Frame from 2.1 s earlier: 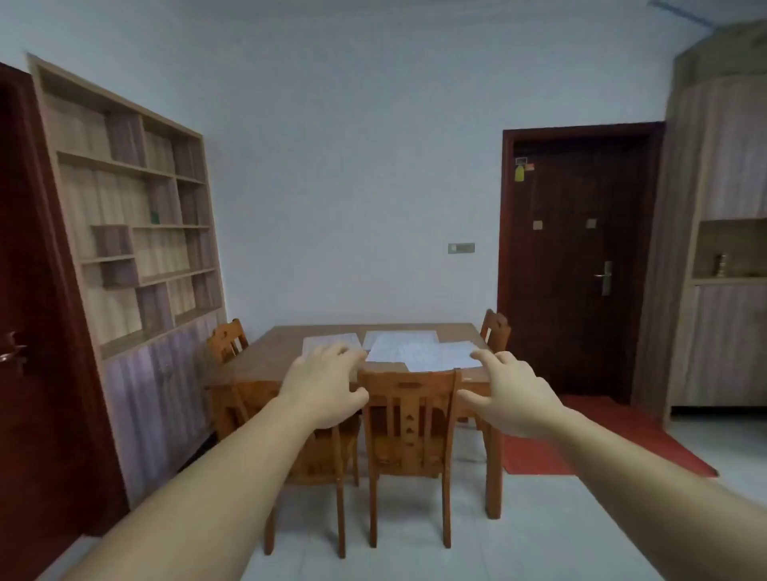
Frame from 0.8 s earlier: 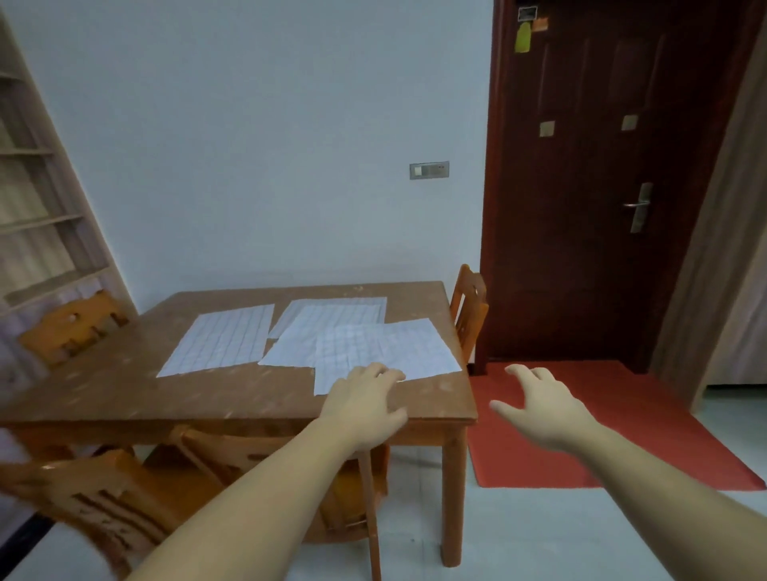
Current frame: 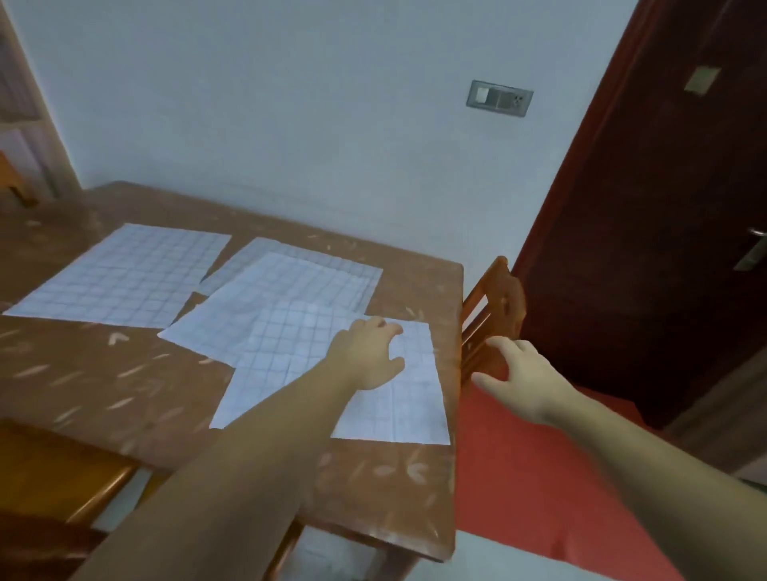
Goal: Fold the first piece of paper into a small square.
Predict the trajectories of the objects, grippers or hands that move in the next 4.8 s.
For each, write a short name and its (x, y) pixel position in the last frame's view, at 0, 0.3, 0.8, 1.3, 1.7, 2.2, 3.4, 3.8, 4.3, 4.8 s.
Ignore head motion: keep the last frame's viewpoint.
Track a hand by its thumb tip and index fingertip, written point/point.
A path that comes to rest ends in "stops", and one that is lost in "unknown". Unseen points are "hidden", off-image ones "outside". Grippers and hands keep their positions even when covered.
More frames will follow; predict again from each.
white grid-patterned sheet: (330, 369) (330, 369) (330, 369) (330, 369) (345, 369) (342, 366) (350, 377) (335, 385) (328, 388) (314, 389)
left hand: (402, 354)/(399, 325) (363, 332)/(354, 313) (351, 373)/(326, 363) (394, 394)/(366, 389) (434, 387)/(390, 389) (425, 390)/(394, 390) (345, 413)/(338, 437) (293, 385)/(283, 390) (284, 387)/(247, 403) (274, 410)/(239, 408)
right hand: (470, 373)/(487, 337) (403, 318)/(408, 292) (374, 347)/(357, 325) (412, 348)/(386, 332) (425, 366)/(387, 349) (417, 365)/(413, 362) (420, 349)/(424, 344) (366, 325)/(362, 323) (346, 319)/(350, 325) (353, 339)/(341, 318)

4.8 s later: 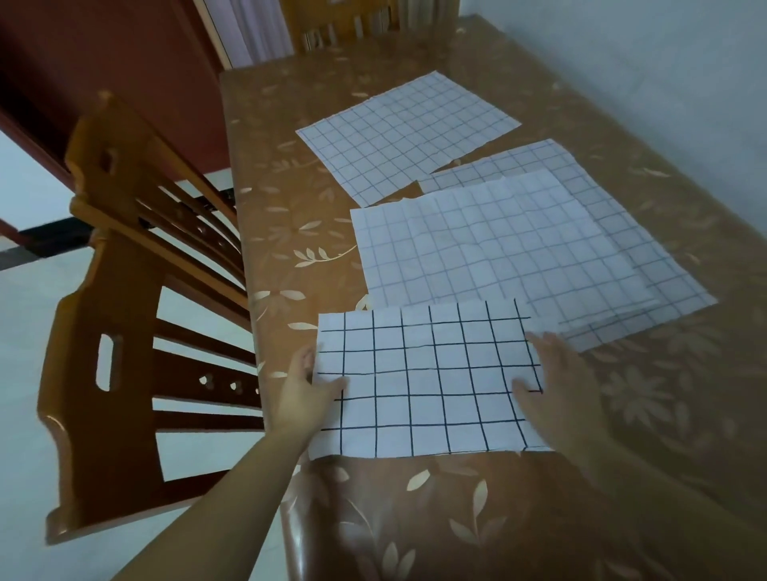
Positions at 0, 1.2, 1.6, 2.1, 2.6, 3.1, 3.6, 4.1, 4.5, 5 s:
white grid-patterned sheet: (431, 381) (440, 391) (436, 394) (434, 423) (453, 486) (457, 550) (435, 565) (400, 477) (400, 463) (392, 457)
left hand: (344, 377)/(321, 344) (373, 435)/(375, 390) (417, 498)/(436, 458) (446, 540)/(470, 494) outside/(478, 576) outside outside (337, 523)/(332, 505) (324, 495)/(311, 488) (401, 492)/(386, 440)
right hand: (514, 380)/(527, 338) (508, 450)/(512, 408) (544, 506)/(531, 461) (500, 528)/(525, 533) (585, 567)/(542, 508) outside (548, 570)/(540, 561) (465, 438)/(461, 440) (463, 425)/(462, 430) (390, 494)/(385, 445)

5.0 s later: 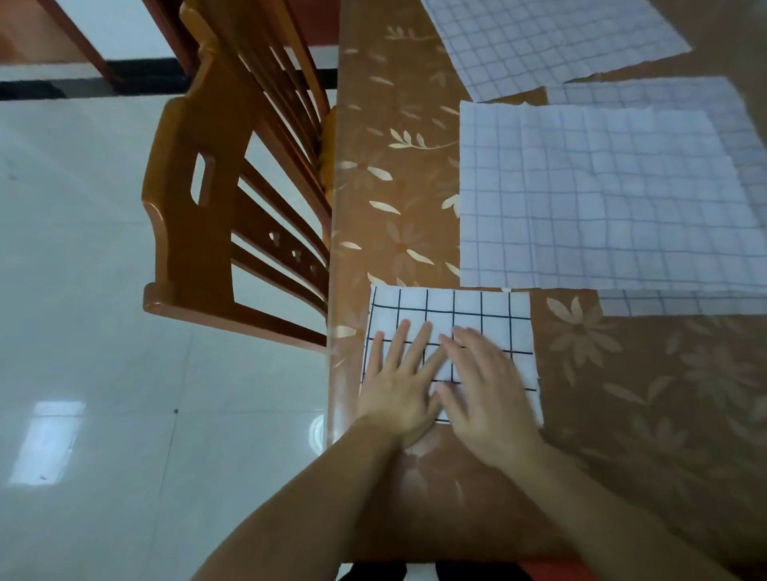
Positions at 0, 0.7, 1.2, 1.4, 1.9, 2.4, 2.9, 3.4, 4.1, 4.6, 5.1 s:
white grid-patterned sheet: (451, 347) (447, 356) (452, 373) (457, 391) (544, 399) (541, 399) (522, 387) (520, 389) (516, 374) (506, 392) (525, 393)
left hand: (447, 382)/(444, 333) (429, 425)/(439, 390) (448, 443)/(461, 413) (445, 434)/(458, 421) (495, 425)/(511, 416) (491, 436)/(476, 429) (470, 400)/(457, 410) (461, 390)/(437, 405) (526, 401)/(511, 349) (475, 390)/(450, 342) (413, 447)/(417, 405)
right hand: (442, 377)/(446, 336) (513, 445)/(503, 396) (505, 456)/(518, 452) (492, 493)/(501, 455) (609, 471)/(616, 471) (593, 414)/(599, 421) (577, 402)/(584, 418) (570, 394)/(601, 417) (521, 391)/(514, 344) (547, 402)/(550, 349) (458, 431)/(448, 434)

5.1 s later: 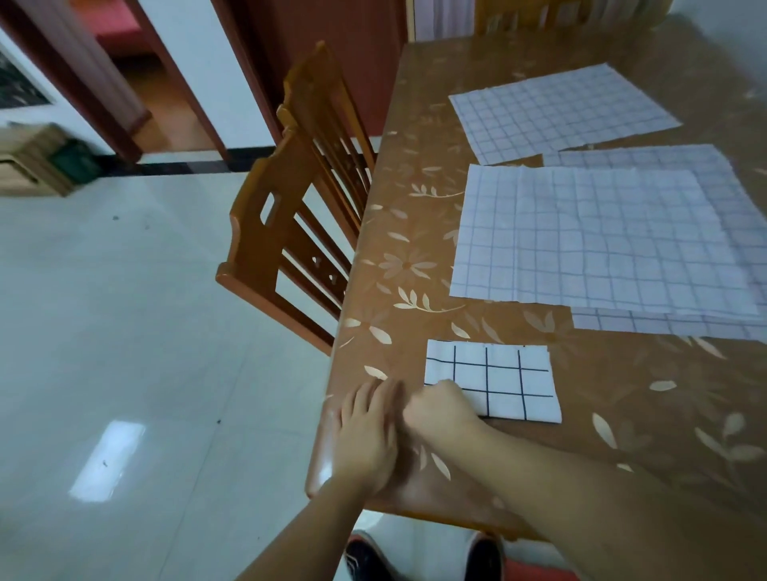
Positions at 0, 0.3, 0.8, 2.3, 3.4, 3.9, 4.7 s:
white grid-patterned sheet: (491, 381) (498, 376) (537, 409) (532, 399) (544, 399) (509, 410) outside
left hand: (387, 407)/(396, 377) (416, 424)/(425, 371) (494, 447)/(494, 442) (505, 420)/(494, 384) (539, 419)/(509, 373) (500, 407)/(466, 365) outside
right hand: (430, 405)/(423, 412) (459, 431)/(456, 420) (575, 479)/(566, 476) (559, 402)/(569, 412) (563, 415)/(569, 380) (528, 419)/(536, 435) outside

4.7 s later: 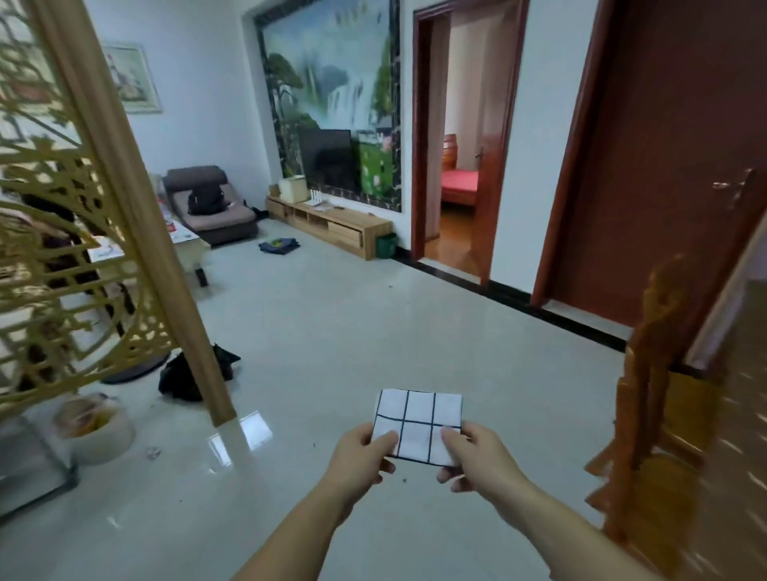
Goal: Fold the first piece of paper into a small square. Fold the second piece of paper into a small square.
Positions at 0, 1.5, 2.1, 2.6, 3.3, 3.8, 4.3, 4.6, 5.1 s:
white grid-patterned sheet: (417, 426) (633, 283) outside outside (753, 522) (763, 531) stops
left hand: (394, 436)/(401, 443) (618, 263)/(614, 270) outside outside/(753, 473) outside outside outside outside (750, 370)/outside
right hand: (444, 430)/(430, 434) (637, 278)/(630, 276) (766, 387)/(762, 382) (751, 502)/(752, 502) outside outside outside outside outside

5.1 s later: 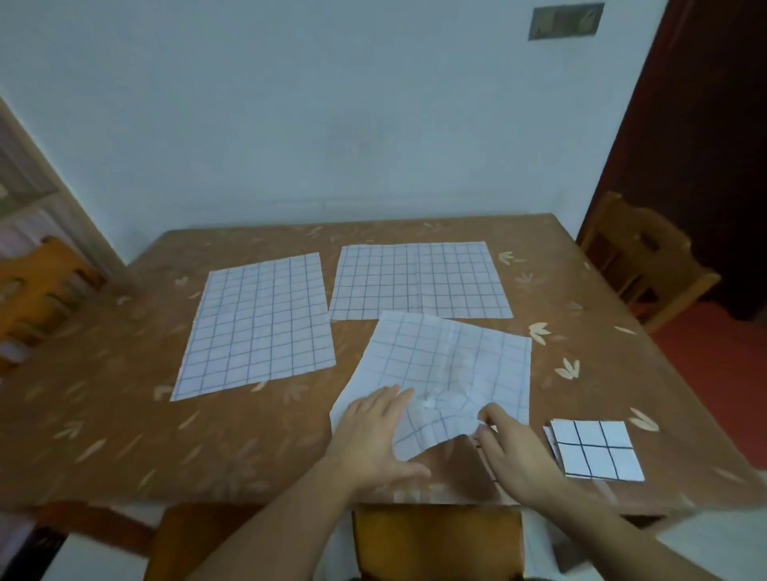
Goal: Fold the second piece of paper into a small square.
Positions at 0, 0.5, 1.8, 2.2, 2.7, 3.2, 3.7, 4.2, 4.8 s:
white grid-patterned sheet: (437, 383) (429, 409) (461, 407) (459, 402) (455, 386) (423, 377) (393, 391) (382, 398) (384, 406)
left hand: (430, 463)/(412, 385) (362, 449)/(380, 422) (441, 406)/(444, 375) (432, 429)/(440, 395) (433, 441)/(444, 407) (375, 402)/(380, 396) (357, 435)/(354, 432) (333, 450)/(332, 440) (339, 433)/(350, 428)
right hand: (478, 424)/(481, 438) (427, 506)/(430, 458) (522, 385)/(546, 361) (481, 452)/(473, 416) (489, 420)/(491, 419) (467, 440)/(472, 421) (467, 440)/(463, 415) (465, 413)/(473, 411) (449, 412)/(463, 432)

